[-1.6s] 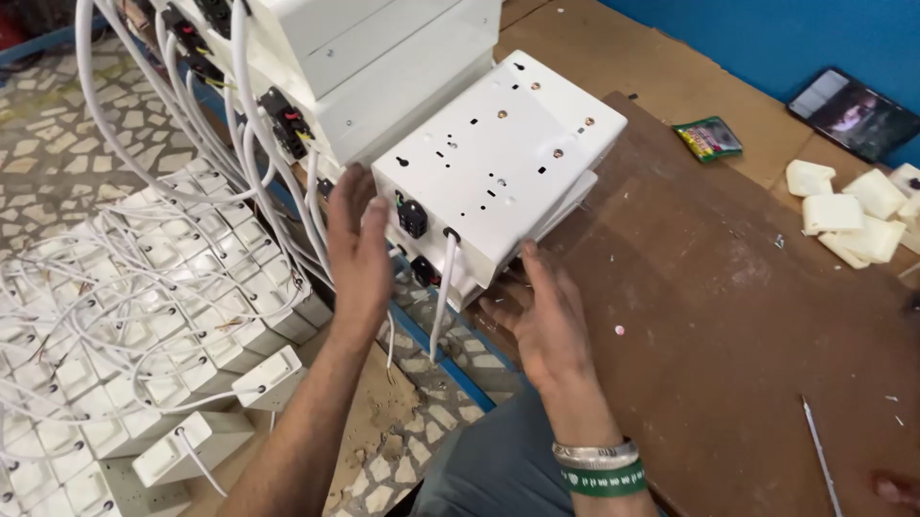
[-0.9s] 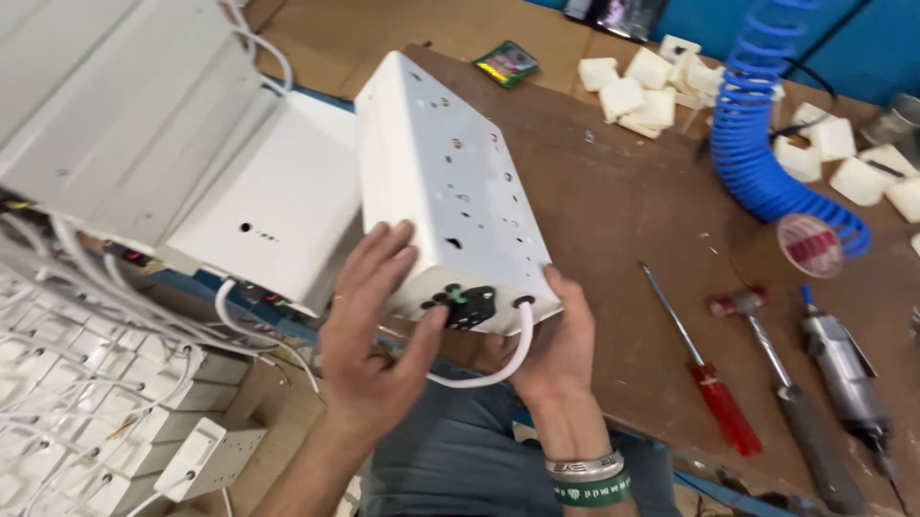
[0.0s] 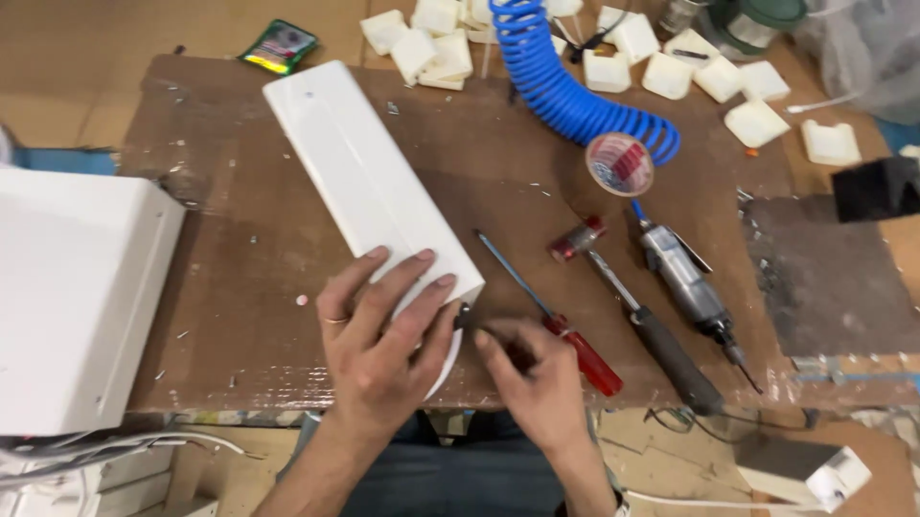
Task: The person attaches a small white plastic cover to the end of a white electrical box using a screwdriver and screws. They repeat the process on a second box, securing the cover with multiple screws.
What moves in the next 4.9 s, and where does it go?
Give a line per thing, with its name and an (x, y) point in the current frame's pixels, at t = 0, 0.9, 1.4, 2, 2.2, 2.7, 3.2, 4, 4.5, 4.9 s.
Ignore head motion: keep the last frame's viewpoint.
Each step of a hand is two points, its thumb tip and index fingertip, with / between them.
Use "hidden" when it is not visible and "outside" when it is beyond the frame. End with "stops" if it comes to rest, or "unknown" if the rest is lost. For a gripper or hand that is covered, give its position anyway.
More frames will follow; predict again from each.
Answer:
white electrical box with cable: (374, 194) (348, 201) (348, 207) (334, 204) stops
small white plastic cover: hidden hidden hidden (568, 265) (500, 398) (422, 414) (433, 433) (449, 447) (451, 457) (448, 455)
left hand: (445, 301)/(444, 281) (398, 330)/(306, 237) (404, 334)/(306, 240) (387, 362)/(311, 321) (441, 465)/(422, 395) (385, 437)/(397, 418) (437, 444)/(439, 430) (453, 459)/(458, 429) (455, 469)/(460, 451) (453, 467)/(461, 442)
right hand: (481, 340)/(490, 327) (443, 79)/(442, 73) (461, 70)/(461, 56) (599, 299)/(575, 265) (550, 404)/(525, 371) (480, 390)/(467, 374) (477, 370)/(485, 347) (538, 208)/(522, 201) (526, 230)/(525, 212) (521, 225)/(521, 209)

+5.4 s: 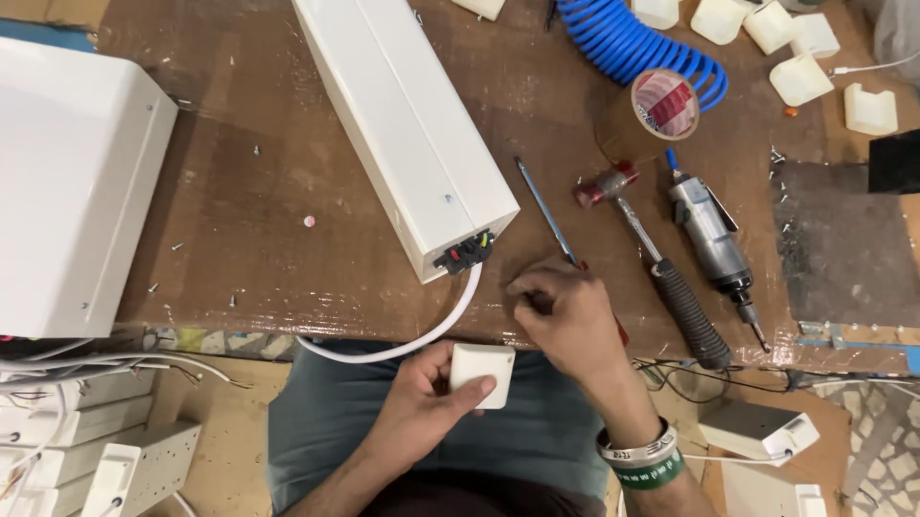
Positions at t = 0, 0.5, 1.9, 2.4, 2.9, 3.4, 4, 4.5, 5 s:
small white plastic cover: (482, 375) (482, 373) (483, 365) (482, 360) (498, 333) (493, 327) (505, 350) (503, 348) (498, 316)
red-handled screwdriver: (572, 258) (572, 258) (572, 258) (572, 258) (572, 258) (572, 258) (572, 258) (579, 256) (612, 351)
left hand: (489, 383)/(488, 364) (489, 381)/(489, 357) (487, 376)/(493, 352) (479, 364)/(488, 347) (477, 334)/(500, 319) (476, 333)/(495, 322) (466, 338)/(502, 338) (484, 350)/(504, 341) (480, 322)/(495, 311)
right hand: (521, 301)/(517, 286) (526, 288)/(525, 279) (585, 192)/(595, 181) (577, 193)/(597, 185) (522, 374)/(519, 358) (497, 378)/(501, 362) (530, 357)/(537, 327) (574, 308)/(597, 273) (618, 381)/(631, 379)

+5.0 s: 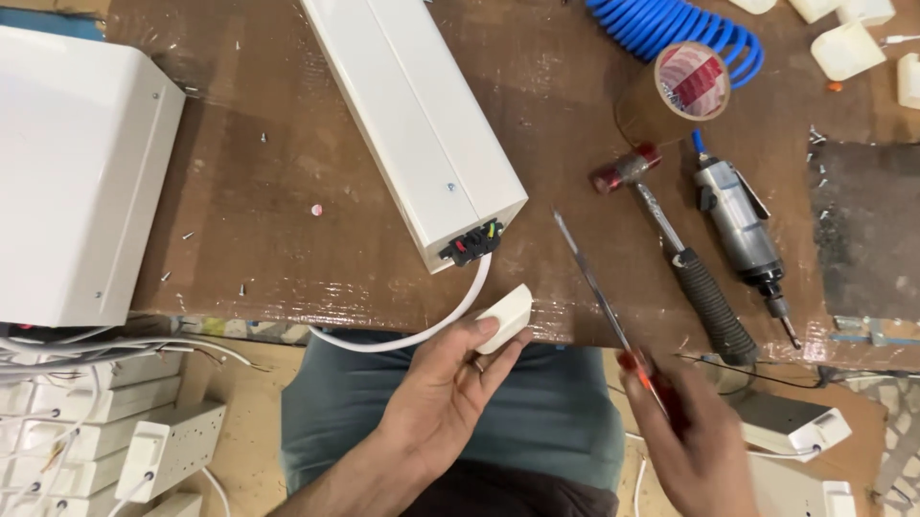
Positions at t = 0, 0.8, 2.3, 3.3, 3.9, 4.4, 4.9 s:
small white plastic cover: (503, 317) (515, 296) (543, 295) (537, 271) (537, 271) (525, 278) (523, 350)
red-handled screwdriver: (627, 349) (648, 423) (685, 405) (683, 392) (684, 365) (615, 247) (615, 247)
left hand: (482, 326)/(500, 312) (509, 321)/(502, 297) (520, 297)/(532, 294) (520, 309)/(550, 322) (512, 291)/(524, 270) (484, 327)/(492, 311) (498, 320)/(498, 308)
right hand: (633, 382)/(647, 379) (660, 455)/(683, 415) (686, 441)/(714, 402) (688, 429)/(711, 399) (687, 405)/(697, 378) (527, 308)/(553, 241) (525, 384)/(545, 317)

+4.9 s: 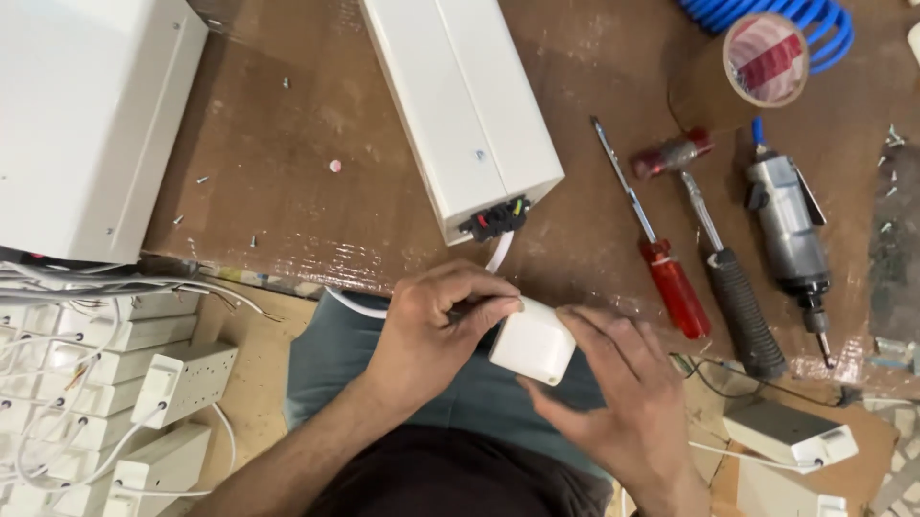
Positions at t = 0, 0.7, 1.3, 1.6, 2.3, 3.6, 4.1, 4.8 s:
small white plastic cover: (533, 342) (518, 350) (514, 353) (515, 353) (519, 350) (506, 362) (508, 362) (532, 436)
left hand: (511, 307)/(512, 295) (460, 300)/(477, 284) (459, 291)/(459, 270) (461, 270)/(476, 251) (432, 272)/(436, 258) (483, 329)/(480, 317) (489, 341)/(490, 326) (497, 357)/(502, 335)
right hand: (531, 378)/(563, 310) (511, 389)/(550, 326) (509, 389)/(548, 331) (509, 388)/(549, 329) (512, 389)/(554, 331) (499, 398)/(540, 341) (500, 397)/(537, 340) (535, 364)/(558, 340)

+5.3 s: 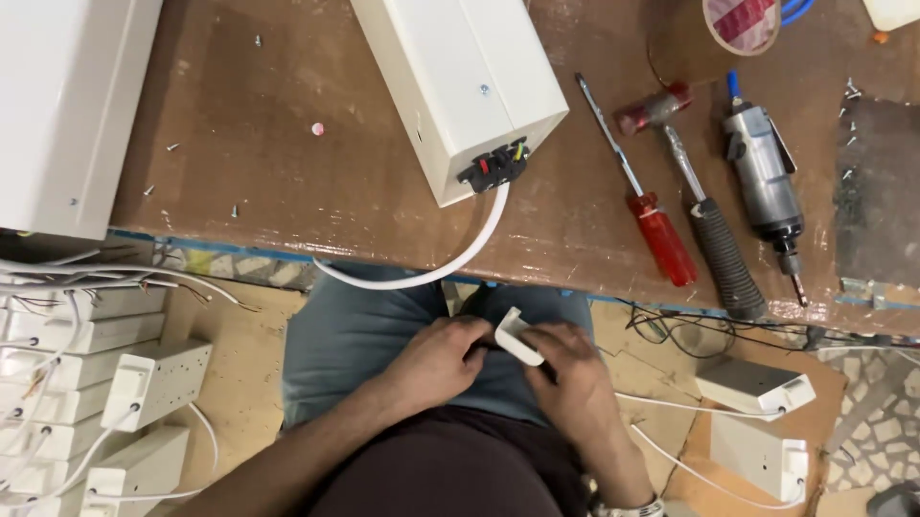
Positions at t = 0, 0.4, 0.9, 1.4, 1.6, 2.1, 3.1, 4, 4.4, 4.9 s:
small white plastic cover: (517, 337) (544, 335) (520, 342) (498, 359) (496, 354) (495, 349) (494, 350) (501, 312) (502, 295) (512, 299)
left hand: (483, 354)/(489, 338) (472, 336)/(487, 325) (505, 352)/(513, 339) (490, 361)/(501, 350) (489, 354)/(504, 339) (490, 347)/(505, 334) (492, 349)/(506, 337) (492, 325)/(506, 297) (496, 311)/(504, 286) (505, 318)/(508, 281)
right hand: (525, 368)/(523, 334) (552, 350)/(557, 328) (535, 358)/(534, 328) (637, 180)/(645, 155) (735, 32)/outside (732, 46)/(716, 27) (590, 220)/(584, 196) (594, 227)/(597, 214) (559, 287)/(571, 274) (571, 284)/(585, 278)

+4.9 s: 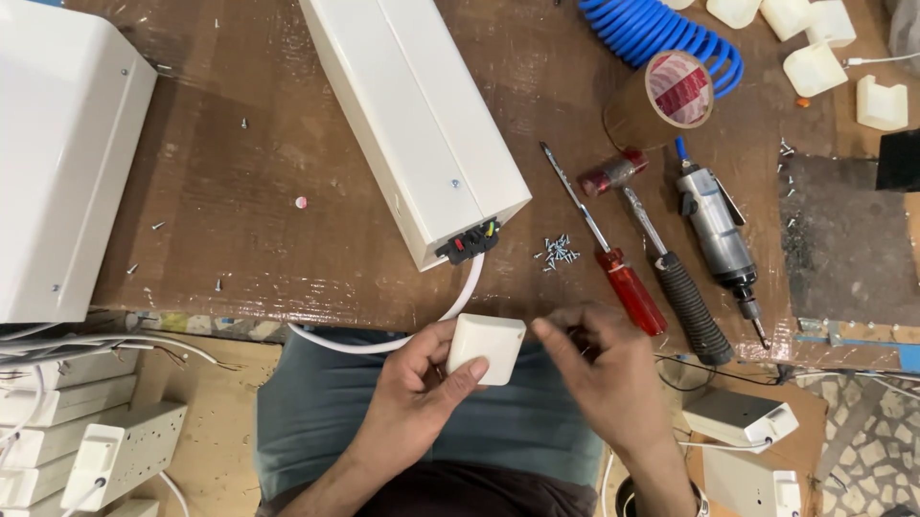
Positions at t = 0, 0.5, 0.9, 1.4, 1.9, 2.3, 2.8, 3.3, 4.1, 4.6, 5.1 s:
small white plastic cover: (486, 349) (484, 354) (482, 330) (478, 321) (494, 337) (489, 359) (494, 352) (466, 300) (463, 269) (480, 263) (479, 240)
red-handled screwdriver: (605, 250) (605, 250) (605, 250) (605, 250) (605, 250) (605, 250) (604, 248) (612, 405) (592, 394) (590, 399) (594, 384)
left hand: (481, 365)/(482, 328) (468, 363)/(480, 336) (459, 341)/(472, 334) (460, 338)/(471, 331) (452, 346)/(478, 343) (456, 347)/(490, 351) (467, 350)/(489, 343) (445, 308)/(453, 296) (461, 290)/(437, 267) (463, 283)/(449, 256) (464, 256)/(468, 244)
right hand: (540, 329)/(554, 323) (546, 274)/(546, 262) (522, 359)/(519, 347) (486, 370)/(494, 353) (515, 358)/(524, 319) (562, 337)/(594, 300) (616, 294)/(634, 267) (627, 447)/(638, 404) (599, 437)/(620, 391) (602, 442)/(606, 399) (606, 428)/(613, 384)

